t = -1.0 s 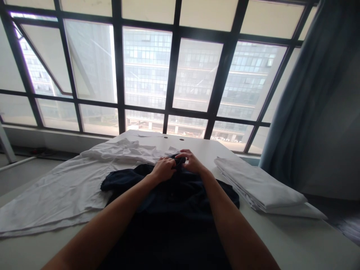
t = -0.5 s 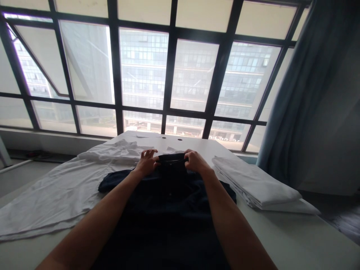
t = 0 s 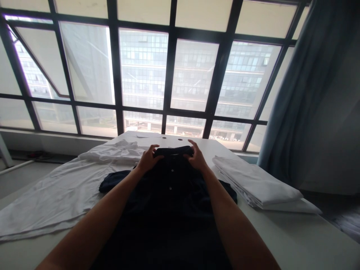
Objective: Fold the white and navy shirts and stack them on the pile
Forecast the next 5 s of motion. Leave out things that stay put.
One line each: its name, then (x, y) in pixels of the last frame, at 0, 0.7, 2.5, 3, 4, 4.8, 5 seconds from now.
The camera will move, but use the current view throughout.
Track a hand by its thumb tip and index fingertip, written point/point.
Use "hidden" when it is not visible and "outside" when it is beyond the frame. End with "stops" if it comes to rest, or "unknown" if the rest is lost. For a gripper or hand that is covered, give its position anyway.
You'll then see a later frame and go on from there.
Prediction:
navy button-up shirt: (168, 210) (168, 213) (168, 219) (170, 233) (168, 221) (164, 220) (163, 226)
left hand: (162, 156)/(159, 148) (143, 173)/(139, 171) unknown
right hand: (185, 155)/(187, 141) (199, 174)/(197, 173) (198, 157)/(200, 155) (197, 202)/(198, 185) (196, 175)/(201, 173) (179, 175)/(186, 177) (176, 189)/(182, 186)

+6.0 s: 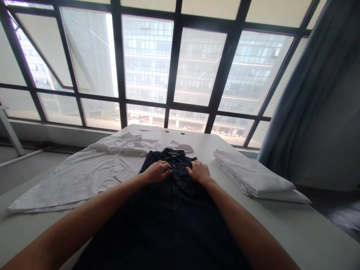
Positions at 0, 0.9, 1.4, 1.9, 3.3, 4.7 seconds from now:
navy button-up shirt: (169, 211) (169, 208) (168, 214) (170, 205) (195, 245) (176, 253)
left hand: (173, 174)/(174, 171) (158, 168)/(156, 161) (159, 165)/(155, 158) (157, 157)/(155, 150) (156, 238)/(160, 233) (174, 263)/(173, 269)
right hand: (186, 168)/(190, 165) (186, 170)/(191, 164) (185, 171)/(191, 166) (191, 162)/(197, 159) (222, 214)/(219, 207) (181, 230)/(174, 213)

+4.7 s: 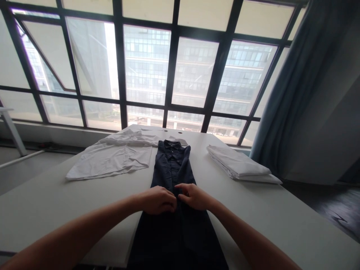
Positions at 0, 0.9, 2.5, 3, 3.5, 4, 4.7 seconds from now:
navy button-up shirt: (175, 208) (175, 206) (173, 180) (179, 178) (178, 178) (173, 180) (173, 199)
left hand: (174, 211)/(174, 216) (171, 214)/(168, 186) (184, 149)/(180, 149) (189, 153)/(187, 150) (184, 147)/(181, 143) (190, 156)/(188, 153) (164, 188)/(169, 175)
right hand: (179, 196)/(173, 187) (178, 193)/(174, 192) (168, 205)/(161, 193) (167, 206)/(160, 194) (165, 207)/(160, 192) (168, 205)/(161, 192) (175, 225)/(186, 219)

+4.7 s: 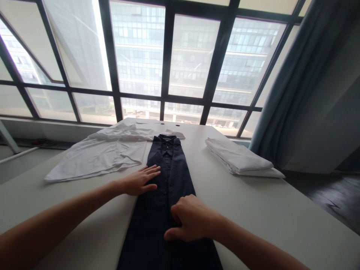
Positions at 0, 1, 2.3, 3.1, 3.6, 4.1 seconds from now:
navy button-up shirt: (166, 201) (165, 201) (163, 173) (163, 175) (162, 175) (166, 193)
left hand: (156, 189)/(162, 173) (138, 199)/(154, 188) (151, 153)/(147, 161) (149, 190)/(148, 175) (164, 198)/(166, 179) (160, 169)/(159, 160)
right hand: (165, 235)/(179, 226) (191, 193)/(181, 185) (179, 158)/(181, 166) (182, 181)/(182, 163) (165, 189)/(170, 175) (162, 169)/(165, 160)

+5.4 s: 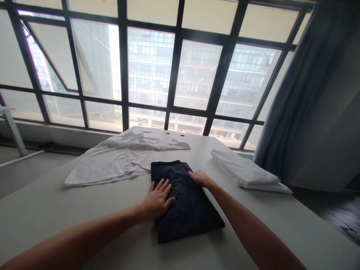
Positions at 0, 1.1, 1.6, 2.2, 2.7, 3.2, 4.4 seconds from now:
navy button-up shirt: (183, 201) (229, 162) (242, 165) (243, 163) (246, 167) stops
white long-sleeved shirt: (117, 160) (117, 160) (117, 160) (117, 160) (117, 160) (117, 160) (140, 189)
left hand: (176, 198)/(173, 185) (154, 180)/(155, 173) (154, 180)/(155, 173) (155, 180)/(154, 173) (155, 180)/(154, 172) (154, 180)/(154, 173) (168, 235)/(170, 236)

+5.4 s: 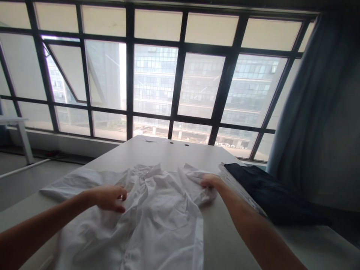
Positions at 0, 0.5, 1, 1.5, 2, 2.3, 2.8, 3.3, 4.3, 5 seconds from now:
white long-sleeved shirt: (143, 218) (148, 214) (175, 212) (176, 214) (172, 214) (174, 216) (177, 220) (180, 224) (180, 233) (178, 225)
left hand: (121, 214)/(124, 202) (133, 198)/(134, 181) (155, 181)/(151, 173) (158, 185)/(153, 181) (158, 188)/(157, 184) (155, 226)/(156, 223) outside outside (143, 250)/(155, 215) (174, 198)/(172, 198)
right hand: (199, 184)/(202, 182) (208, 184)/(207, 181) unknown

